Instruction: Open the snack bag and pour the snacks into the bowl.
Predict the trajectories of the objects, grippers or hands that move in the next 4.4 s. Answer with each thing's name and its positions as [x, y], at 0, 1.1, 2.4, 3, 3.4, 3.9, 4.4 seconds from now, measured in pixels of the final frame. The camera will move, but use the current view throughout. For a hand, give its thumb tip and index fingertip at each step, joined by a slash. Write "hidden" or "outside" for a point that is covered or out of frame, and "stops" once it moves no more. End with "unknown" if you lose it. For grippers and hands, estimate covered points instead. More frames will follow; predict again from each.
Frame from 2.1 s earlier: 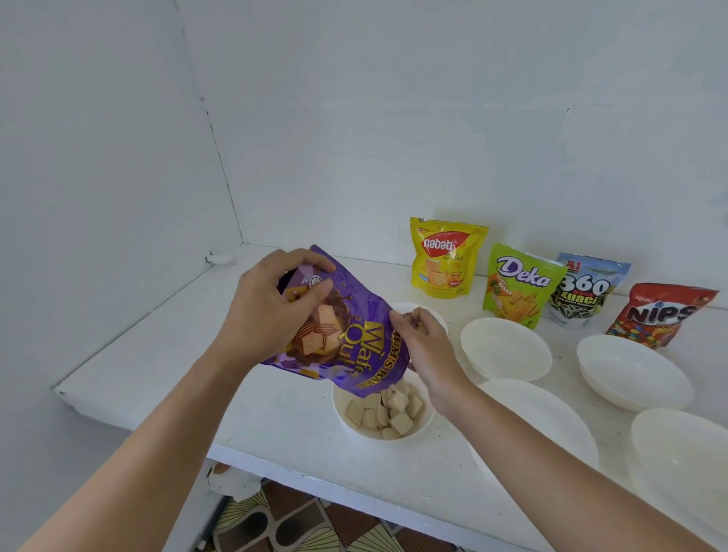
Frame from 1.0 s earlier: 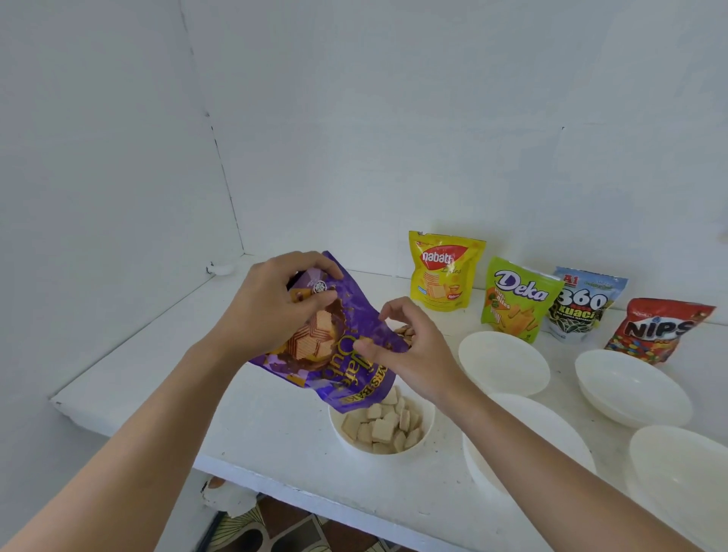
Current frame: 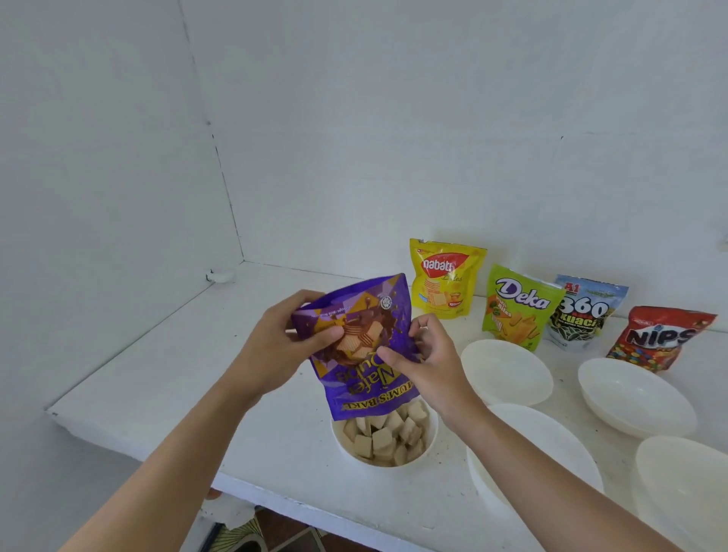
purple wafer snack bag: [362, 347] [355, 359] [452, 358] [724, 446] outside outside outside
left hand: [342, 327]/[334, 305] [339, 310]/[329, 323] [459, 310]/[450, 280] [727, 363]/outside outside outside outside
right hand: [381, 351]/[413, 339] [384, 364]/[422, 338] [486, 307]/[497, 307] outside outside outside outside

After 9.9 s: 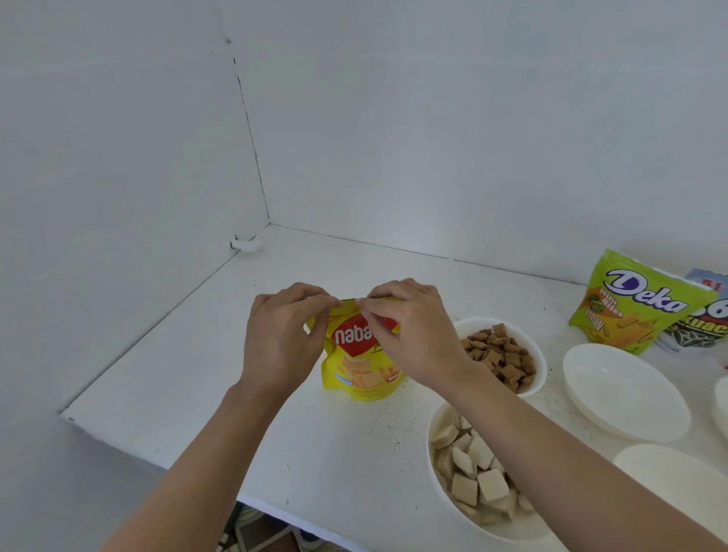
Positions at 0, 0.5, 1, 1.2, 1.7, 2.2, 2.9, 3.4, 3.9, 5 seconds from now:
yellow Nabati snack bag: [362, 349] [364, 350] [379, 341] [380, 334] [382, 334] [373, 335] [380, 335] [380, 335] [368, 327] [381, 335]
left hand: [324, 308]/[334, 305] [326, 306]/[338, 299] [344, 291]/[356, 284] [351, 290]/[360, 282] [368, 283]/[367, 290] [359, 291]/[360, 301] [352, 287]/[359, 291] [360, 291]/[363, 298] [348, 276]/[335, 284] [352, 270]/[354, 272]
right hand: [367, 311]/[358, 305] [359, 301]/[363, 299] [393, 295]/[377, 284] [391, 293]/[378, 284] [382, 284]/[379, 283] [373, 294]/[375, 291] [378, 286]/[377, 291] [368, 295]/[368, 295] [374, 294]/[379, 294] [387, 303]/[397, 306]

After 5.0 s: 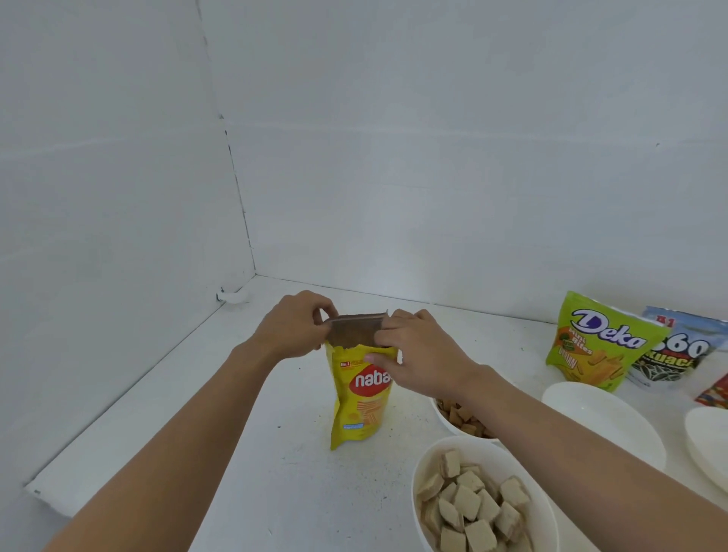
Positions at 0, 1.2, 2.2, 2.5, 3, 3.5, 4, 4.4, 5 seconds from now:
yellow Nabati snack bag: [362, 384] [365, 374] [357, 374] [367, 343] [391, 344] [422, 333] [520, 345] [642, 387] [709, 448]
left hand: [333, 320]/[336, 322] [330, 320]/[329, 333] [330, 354]/[346, 337] [331, 344]/[350, 344] [346, 333]/[359, 348] [390, 346]/[376, 309] [467, 339]/[456, 332] [558, 361]/[539, 342] [627, 424]/[610, 399]
right hand: [366, 352]/[377, 354] [381, 347]/[369, 344] [342, 325]/[327, 310] [350, 290]/[340, 267] [366, 277]/[360, 253] [429, 261]/[420, 260] [548, 272]/[542, 271] [682, 321]/[677, 311] outside

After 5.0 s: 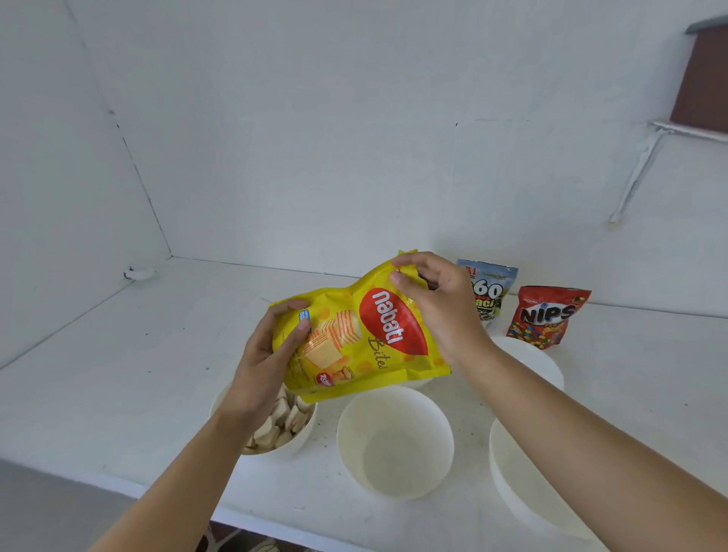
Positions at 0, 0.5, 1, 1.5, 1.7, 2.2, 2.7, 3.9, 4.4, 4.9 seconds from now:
yellow Nabati snack bag: [357, 332] [346, 360] [349, 372] [350, 375] [346, 369] [342, 377] [341, 364] [333, 386] [338, 346] [350, 363]
left hand: [304, 320]/[308, 307] [300, 335]/[305, 319] [309, 341]/[315, 321] [317, 344]/[322, 323] [316, 337]/[322, 316] [314, 341]/[320, 320] [305, 330]/[311, 308] [325, 338]/[330, 319] [323, 295]/[330, 276] [355, 313]/[362, 298]
right hand: [394, 275]/[392, 267] [396, 320]/[398, 305] [403, 350]/[413, 331] [405, 366]/[416, 346] [403, 360]/[416, 343] [398, 369]/[414, 353] [400, 353]/[416, 337] [392, 381]/[406, 374] [398, 341]/[417, 334] [405, 358]/[419, 359]

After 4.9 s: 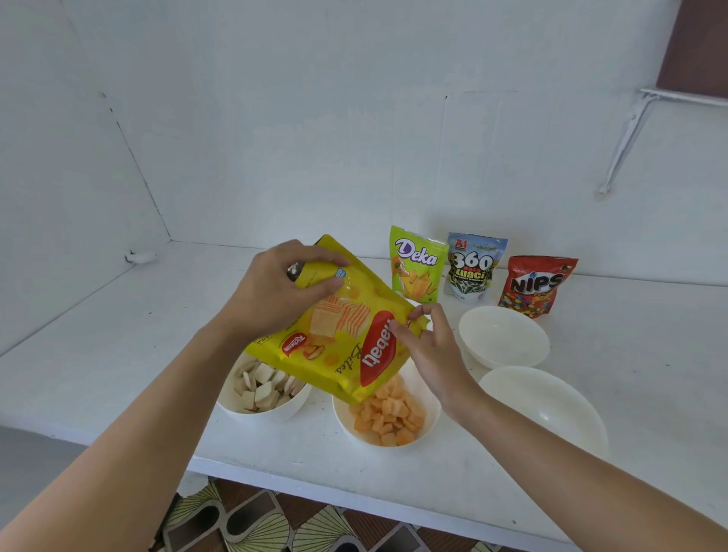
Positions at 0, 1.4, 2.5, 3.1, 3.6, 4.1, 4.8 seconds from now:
yellow Nabati snack bag: [340, 322] [347, 320] [351, 326] [344, 333] [353, 330] [380, 327] [468, 262]
left hand: [342, 274]/[349, 260] [351, 287]/[370, 253] [346, 302]/[357, 246] [310, 303]/[289, 275] [318, 320]/[272, 291] [356, 353]/[342, 301] [449, 208]/[445, 189]
right hand: [393, 319]/[406, 320] [403, 307]/[410, 322] [399, 311]/[416, 318] [385, 337]/[414, 320] [398, 332]/[402, 312] [410, 286]/[427, 264] [533, 236]/[527, 232]

